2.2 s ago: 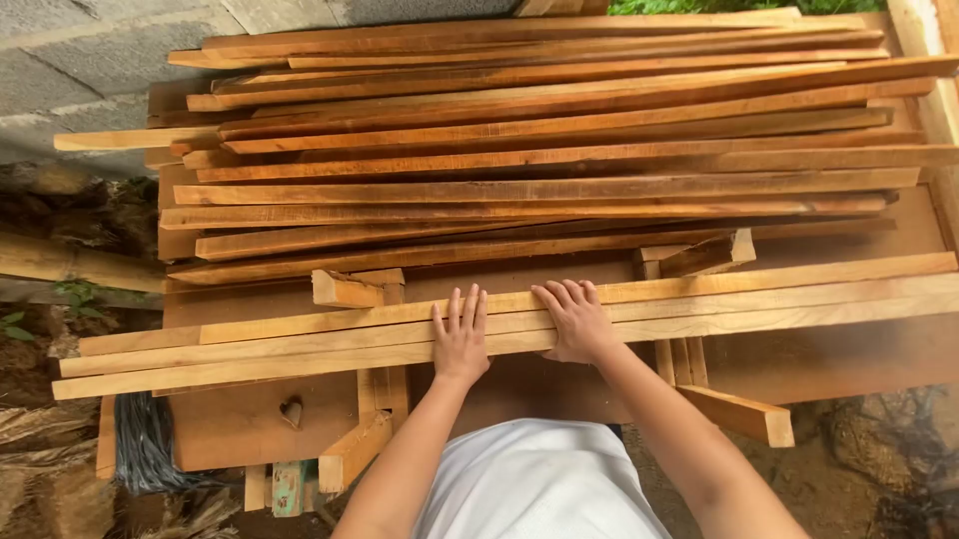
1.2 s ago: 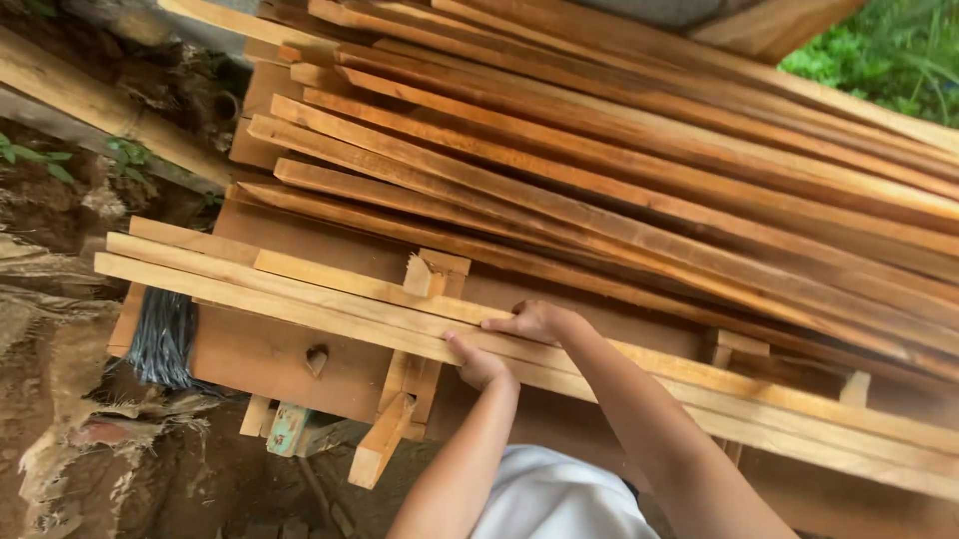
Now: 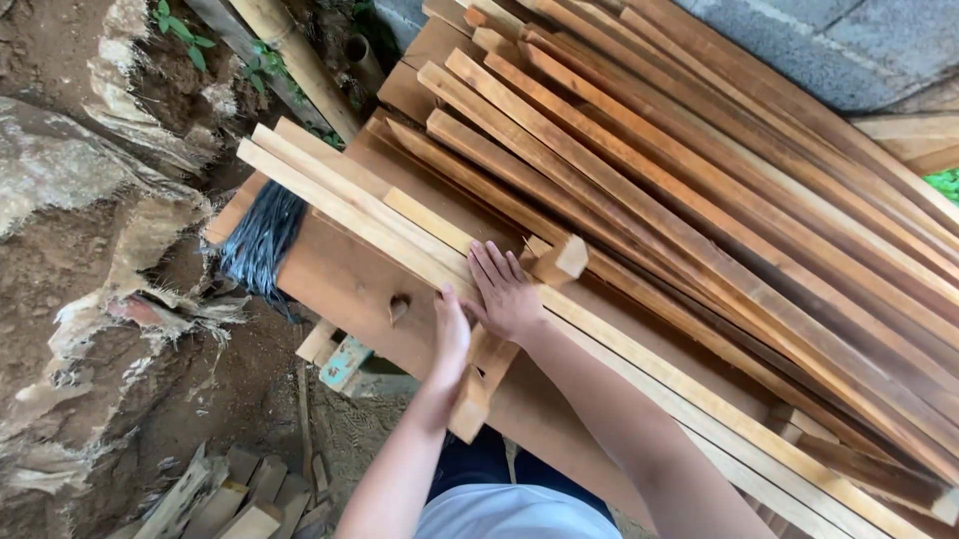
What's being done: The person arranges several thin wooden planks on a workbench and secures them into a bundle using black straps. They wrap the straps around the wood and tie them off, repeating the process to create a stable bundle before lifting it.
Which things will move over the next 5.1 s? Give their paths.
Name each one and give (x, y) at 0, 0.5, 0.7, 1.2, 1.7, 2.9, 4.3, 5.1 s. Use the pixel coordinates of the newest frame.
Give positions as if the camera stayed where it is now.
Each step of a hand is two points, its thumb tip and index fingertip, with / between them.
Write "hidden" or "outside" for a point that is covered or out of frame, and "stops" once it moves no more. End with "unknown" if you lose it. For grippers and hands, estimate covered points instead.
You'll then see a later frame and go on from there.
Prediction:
bundle of pale wooden planks: (599, 359) (591, 339) (586, 334) (581, 346) (584, 349) (579, 353) (582, 342) (585, 345)
left hand: (452, 285)/(449, 289) (453, 261)/(444, 271) (462, 260)/(447, 263) (428, 274)/(437, 272) (447, 297)/(461, 288) (433, 298)/(443, 291) (316, 194)/(299, 192) (421, 285)/(438, 278)
right hand: (461, 302)/(472, 256) (449, 244)/(475, 252) (446, 235)/(467, 249) (460, 256)/(469, 257) (460, 264)/(466, 258) (446, 277)/(459, 245) (436, 265)/(454, 235) (437, 263)/(457, 231)

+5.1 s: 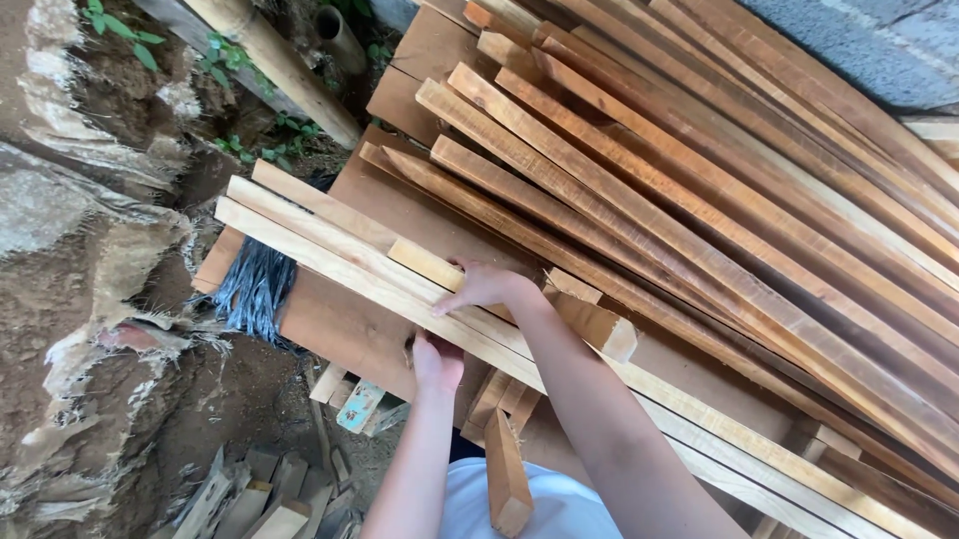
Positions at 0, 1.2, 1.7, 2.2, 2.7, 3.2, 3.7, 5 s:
bundle of pale wooden planks: (599, 383) (601, 382) (592, 386) (620, 401) (673, 445) (710, 468) (707, 466) (693, 461)
left hand: (419, 320)/(437, 308) (386, 322)/(407, 304) (401, 318)/(425, 297) (441, 291)/(430, 303) (445, 421)/(432, 437) (641, 406)/(600, 402) (635, 407)/(594, 407) (690, 506)/(729, 442)
right hand: (434, 317)/(453, 266) (404, 322)/(411, 239) (431, 277)/(469, 288) (473, 340)/(489, 311) (667, 494)/(668, 490) outside/(778, 507) (819, 529)/(770, 501) (710, 516)/(683, 499)

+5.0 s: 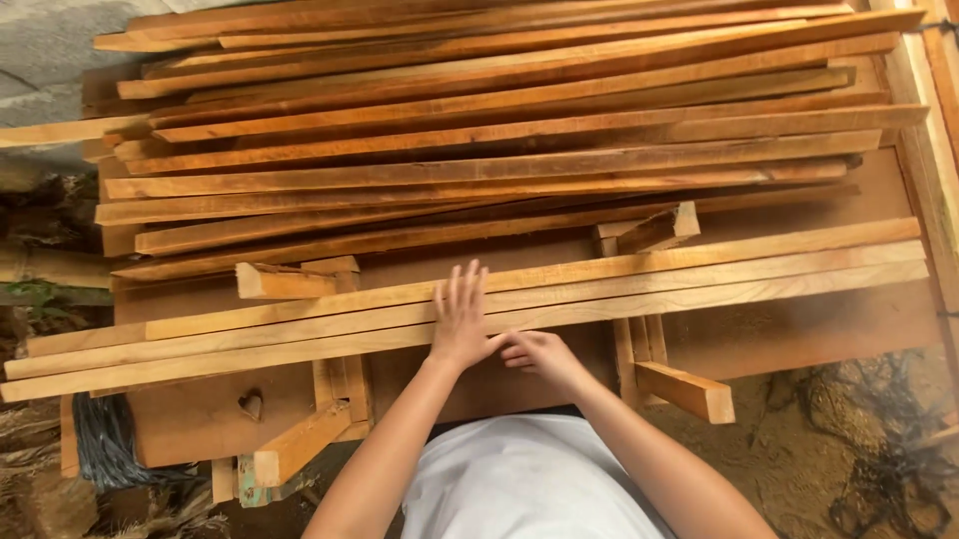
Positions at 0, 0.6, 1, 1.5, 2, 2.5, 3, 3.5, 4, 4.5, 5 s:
bundle of pale wooden planks: (491, 304) (482, 301) (484, 298) (452, 309) (405, 305) (400, 288) stops
black strap: hidden hidden hidden hidden hidden hidden hidden (84, 429) (138, 338) (254, 293) (295, 328)
left hand: (509, 338)/(483, 270) (436, 340)/(433, 272) (436, 337)/(429, 266) (376, 415)/(380, 369) (190, 359)/(243, 359) (224, 374)/(233, 373) (165, 420)/(158, 426) (150, 440)/(162, 437) (180, 426)/(187, 421) (245, 374)/(269, 366) (212, 380)/(262, 348)
right hand: (513, 332)/(507, 336) (462, 340)/(442, 271) (461, 340)/(440, 267) (374, 360)/(360, 336) (208, 371)/(212, 309) (170, 344)/(166, 327) (158, 417)/(163, 407) (90, 442)/(99, 444) (150, 340)/(144, 350) (245, 291)/(242, 290) (178, 298)/(256, 294)

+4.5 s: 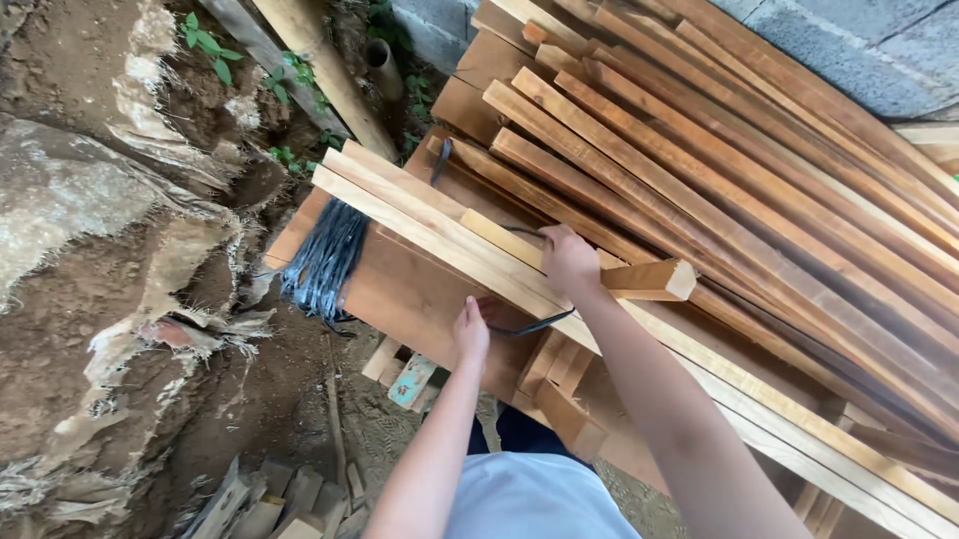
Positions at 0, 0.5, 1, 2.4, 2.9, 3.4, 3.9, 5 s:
black strap: (551, 247) (558, 302) (480, 320) (576, 288) (566, 293) stops
left hand: (473, 296)/(480, 300) (451, 280)/(485, 280) (503, 324)/(519, 333) (587, 272)/(581, 269) (572, 297)/(572, 293) (574, 291)/(570, 290) (584, 284)/(579, 284) (566, 304)/(560, 325)
right hand: (549, 241)/(541, 235) (520, 210)/(542, 245) (553, 246)/(550, 247) (586, 267)/(576, 275) (581, 280)/(581, 284) (585, 264)/(580, 267) (588, 290)/(582, 287) (578, 255)/(569, 266)

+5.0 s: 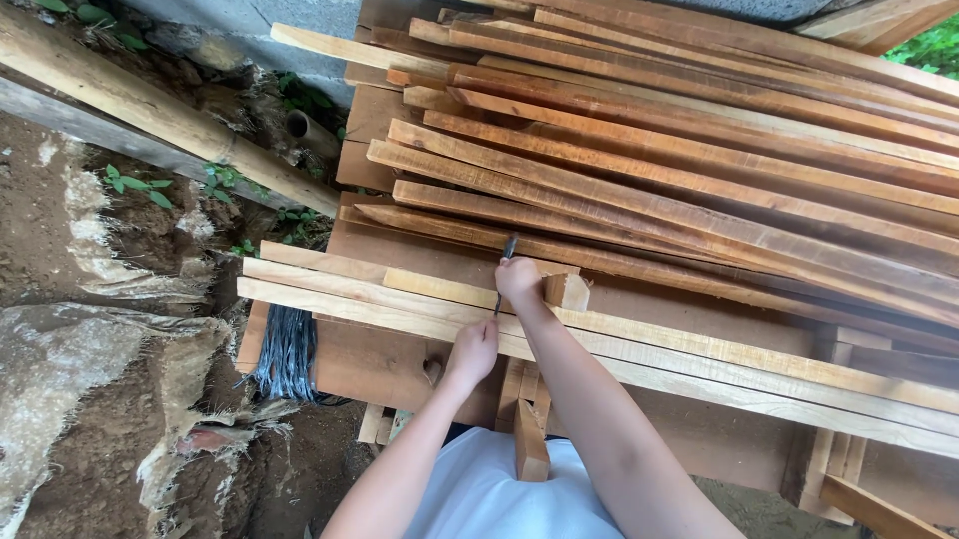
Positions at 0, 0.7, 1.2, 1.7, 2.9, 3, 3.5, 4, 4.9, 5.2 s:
left hand: (492, 322)/(497, 341) (485, 281)/(492, 307) (492, 302)/(490, 314) (495, 307)/(484, 324) (485, 312)/(497, 321) (490, 309)/(498, 324) (488, 307)/(492, 327) (492, 304)/(495, 328) (455, 277)/(464, 305) (490, 235)/(480, 247)
right hand: (504, 261)/(502, 273) (507, 270)/(515, 272) (504, 255)/(493, 269) (501, 268)/(501, 282) (493, 286)/(498, 296) (497, 287)/(498, 294) (495, 282)/(489, 289) (494, 279)/(504, 287) (499, 268)/(493, 273) (493, 271)/(491, 279)

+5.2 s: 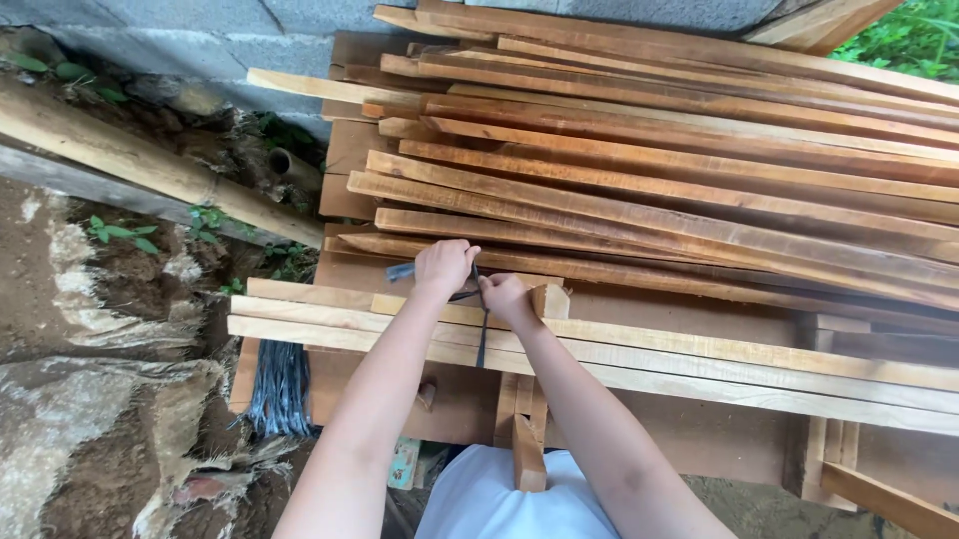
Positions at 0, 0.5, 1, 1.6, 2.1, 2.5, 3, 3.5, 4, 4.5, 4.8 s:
left hand: (474, 248)/(466, 261) (471, 298)/(469, 280) (478, 293)/(479, 290) (478, 292)/(479, 291) (473, 297)/(482, 295) (467, 281)/(466, 280) (479, 274)/(477, 269) (491, 294)/(483, 293) (493, 286)/(486, 293) (490, 297)/(486, 304) (483, 298)/(482, 304)
right hand: (482, 282)/(480, 291) (488, 279)/(483, 290) (484, 279)/(488, 277) (497, 304)/(490, 305) (493, 302)/(482, 294) (502, 325)/(496, 319) (485, 296)/(487, 282) (489, 271)/(486, 277) (489, 265)/(480, 273) (481, 272)/(475, 287) (479, 289)/(480, 295)

